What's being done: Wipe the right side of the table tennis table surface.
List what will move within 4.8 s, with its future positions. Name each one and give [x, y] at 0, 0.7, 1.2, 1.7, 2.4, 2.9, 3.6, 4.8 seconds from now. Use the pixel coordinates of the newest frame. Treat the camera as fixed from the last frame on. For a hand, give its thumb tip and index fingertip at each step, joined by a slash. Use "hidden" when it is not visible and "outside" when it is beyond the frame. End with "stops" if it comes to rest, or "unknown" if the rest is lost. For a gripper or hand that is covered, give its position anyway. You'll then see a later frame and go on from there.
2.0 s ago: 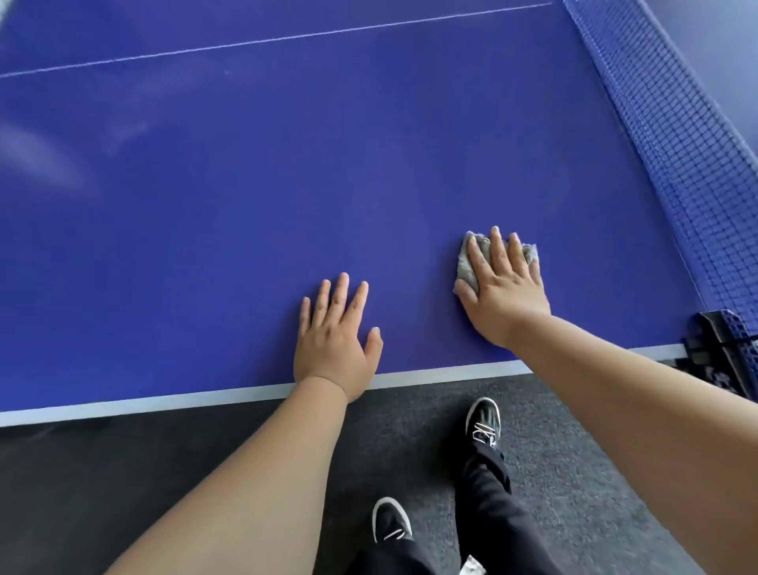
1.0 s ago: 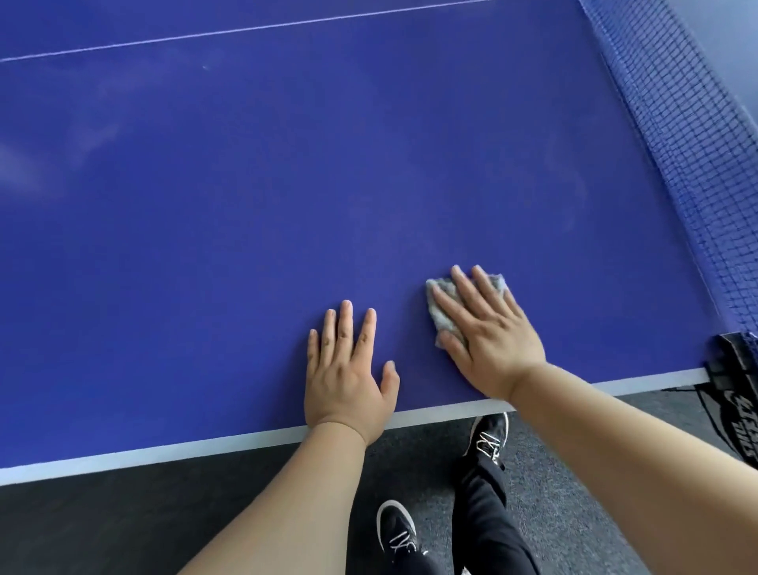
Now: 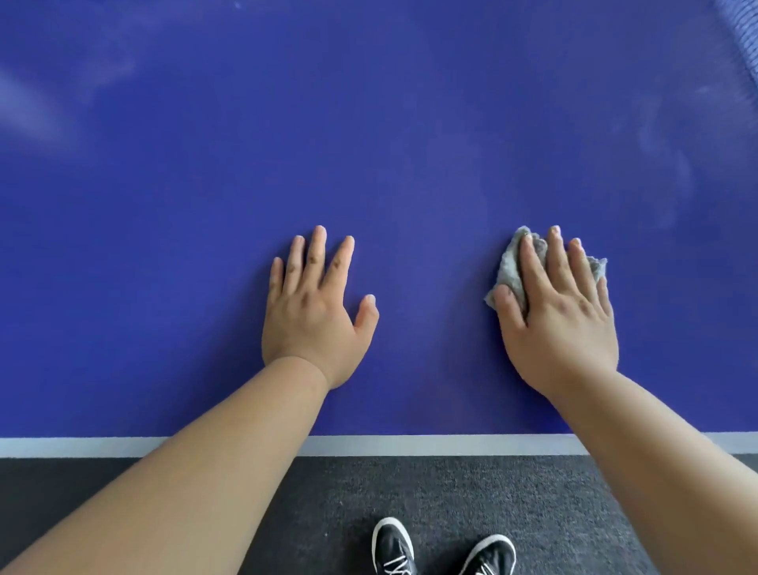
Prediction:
small gray cleaning cloth: [541, 273] [490, 188] [487, 159] [484, 158] [450, 103] [392, 194] [424, 66] outside
left hand: [363, 295]/[341, 238] [357, 290]/[343, 238] [355, 288]/[344, 236] [354, 289]/[336, 236] [349, 197]/[336, 160] [338, 148]/[324, 110] [334, 148]/[323, 114] [301, 68]/[285, 42]
right hand: [504, 290]/[528, 239] [446, 204]/[473, 159] [449, 169]/[476, 126] [445, 178]/[473, 126] [415, 120]/[435, 74] [378, 232]/[365, 178] [394, 90]/[406, 40] [362, 17]/outside

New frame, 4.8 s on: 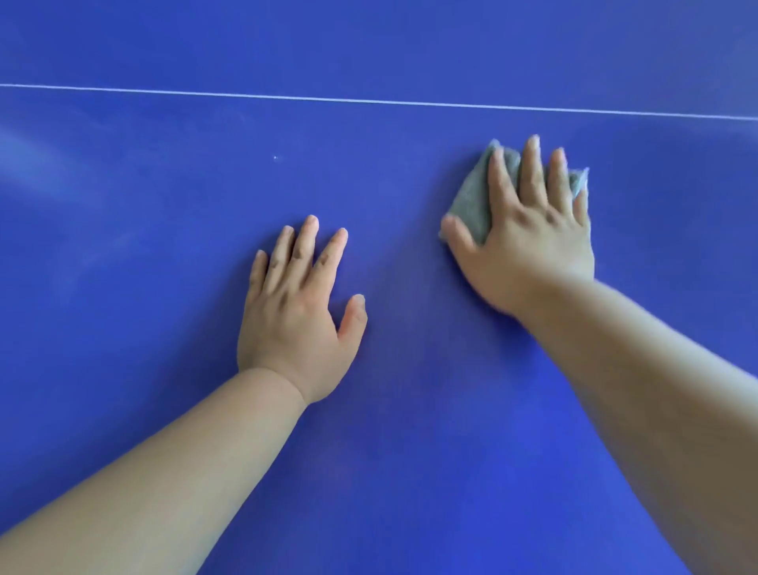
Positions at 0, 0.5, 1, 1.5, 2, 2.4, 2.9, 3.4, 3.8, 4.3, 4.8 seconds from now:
small gray cleaning cloth: [509, 193] [488, 165] [439, 155] [357, 169] [341, 237] [270, 108] [248, 98] [301, 187] [387, 401] [320, 260] [293, 202]
left hand: [350, 294]/[333, 234] [350, 296]/[335, 235] [351, 295]/[317, 231] [320, 288]/[281, 236] [259, 229]/[220, 183] [252, 227]/[209, 180] [243, 225]/[205, 179] [245, 229]/[204, 184] [240, 229]/[202, 183] [245, 227]/[206, 180] [244, 232]/[211, 183]
right hand: [451, 218]/[501, 152] [435, 193]/[476, 126] [406, 191]/[411, 119] [346, 200]/[332, 146] [348, 284]/[306, 236] [261, 146]/[238, 99] [233, 129]/[211, 81] [300, 226]/[268, 175] [401, 457]/[341, 395] [309, 300]/[292, 240] [277, 237]/[267, 185]

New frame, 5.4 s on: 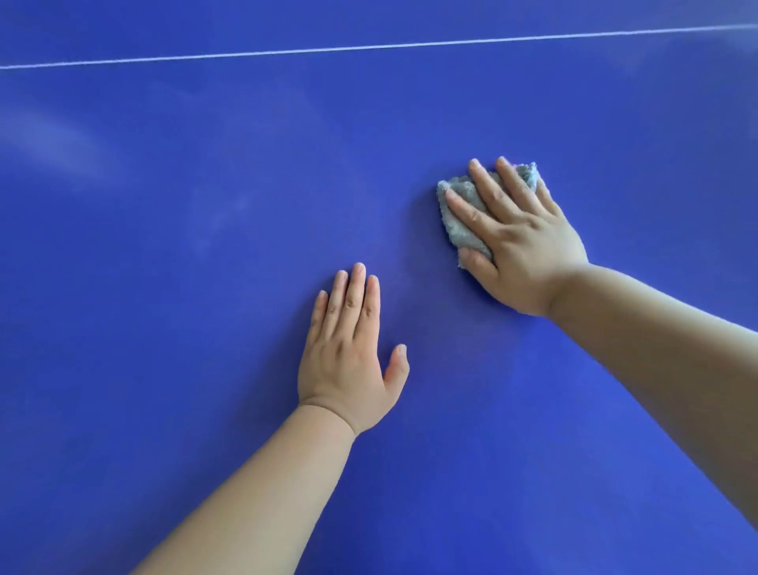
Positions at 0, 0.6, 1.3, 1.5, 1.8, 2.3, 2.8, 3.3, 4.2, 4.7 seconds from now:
small gray cleaning cloth: [483, 211] [533, 325] outside [548, 543] outside [555, 525] outside outside outside [430, 464]
left hand: [394, 346]/[366, 280] [389, 352]/[367, 298] [433, 531]/[414, 459] [432, 530]/[415, 458] [431, 526]/[415, 458] [433, 534]/[415, 459] outside/[343, 572] outside [289, 573]/[293, 498] [353, 401]/[337, 342]
right hand: [464, 250]/[452, 194] [508, 364]/[497, 301] outside outside/[513, 516] outside/[491, 552] [504, 557]/[525, 480] outside/[570, 564] outside/[483, 574] outside/[320, 572] [415, 501]/[424, 429]

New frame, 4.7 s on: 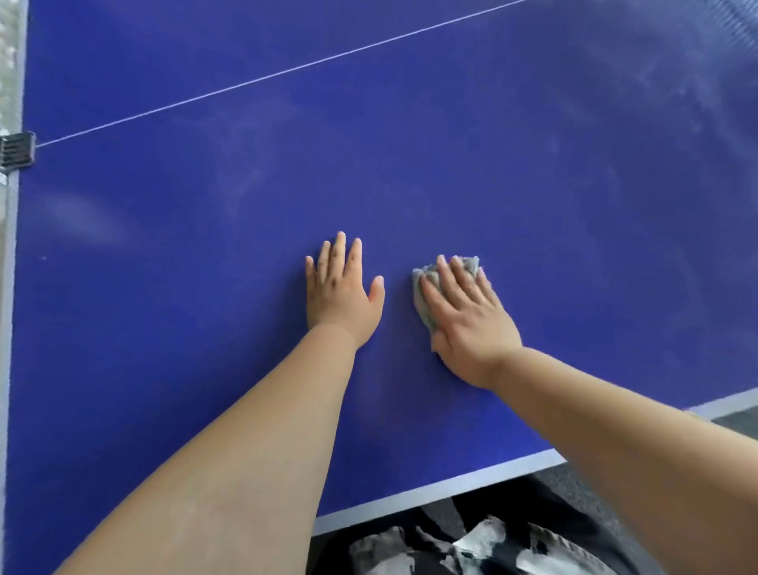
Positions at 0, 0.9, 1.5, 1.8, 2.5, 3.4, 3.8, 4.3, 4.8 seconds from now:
small gray cleaning cloth: [443, 294] [446, 184] [399, 132] [373, 163] [354, 183] [298, 198] [268, 118] [251, 132] [221, 109]
left hand: [374, 276]/[350, 240] [329, 214]/[303, 194] [326, 212]/[299, 187] [327, 212]/[299, 186] [331, 211]/[300, 187] [230, 172]/[204, 150] [230, 172]/[206, 151] [229, 172]/[205, 150] [229, 172]/[197, 151]
right hand: [441, 324]/[431, 274] [429, 202]/[434, 164] [380, 155]/[378, 120] [379, 184]/[357, 158] [357, 202]/[338, 173] [316, 216]/[278, 191] [271, 135]/[257, 111] [258, 146]/[241, 125] [221, 119]/[209, 107]

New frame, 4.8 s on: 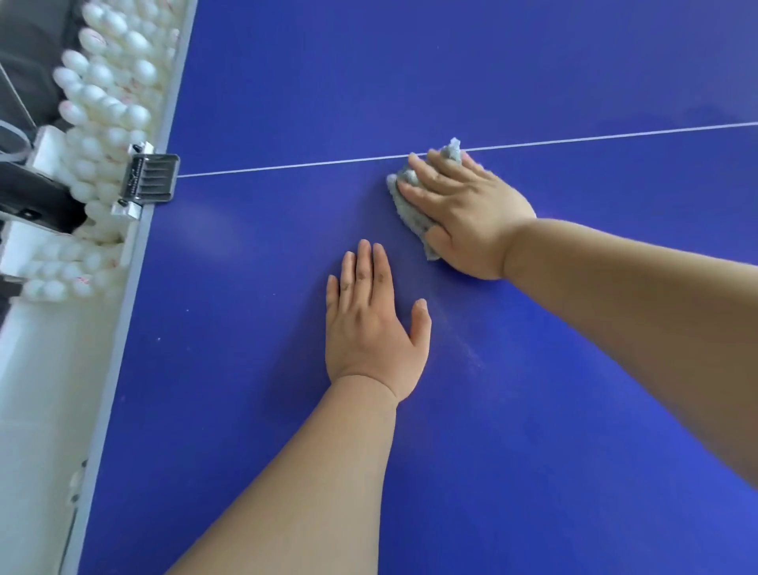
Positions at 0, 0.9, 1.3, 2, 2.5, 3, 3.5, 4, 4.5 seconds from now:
small gray cleaning cloth: [426, 198] [512, 405] [517, 370] [552, 444] outside outside outside [692, 536] outside
left hand: [415, 301]/[374, 249] [409, 300]/[371, 252] [429, 431]/[379, 360] [428, 499]/[375, 430] [429, 503]/[375, 431] [427, 499]/[375, 434] [426, 500]/[377, 438] outside outside
right hand: [428, 223]/[406, 183] [534, 438]/[479, 377] [528, 415]/[491, 340] [573, 492]/[523, 402] outside outside outside [647, 573]/[635, 476] outside/[543, 572]

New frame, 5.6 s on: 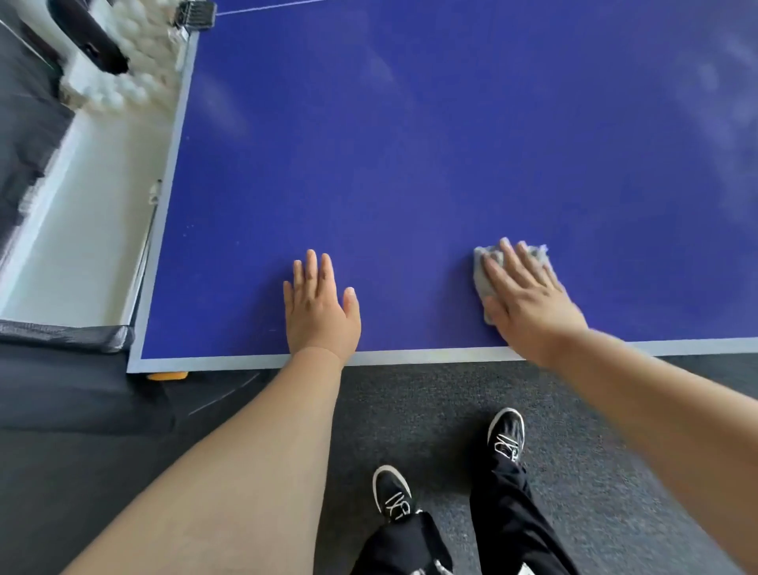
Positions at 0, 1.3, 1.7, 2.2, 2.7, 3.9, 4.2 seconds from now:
small gray cleaning cloth: [507, 279] [460, 200] [468, 221] [404, 276] [365, 229] [362, 206] [417, 79]
left hand: [344, 288]/[318, 256] [349, 281]/[324, 247] [351, 281]/[324, 249] [346, 269]/[329, 244] [318, 194]/[304, 161] stops
right hand: [488, 296]/[487, 256] [426, 222]/[439, 180] [440, 248]/[449, 204] [402, 309]/[386, 263] [363, 258]/[351, 221] [363, 234]/[348, 198] [391, 98]/[409, 70]

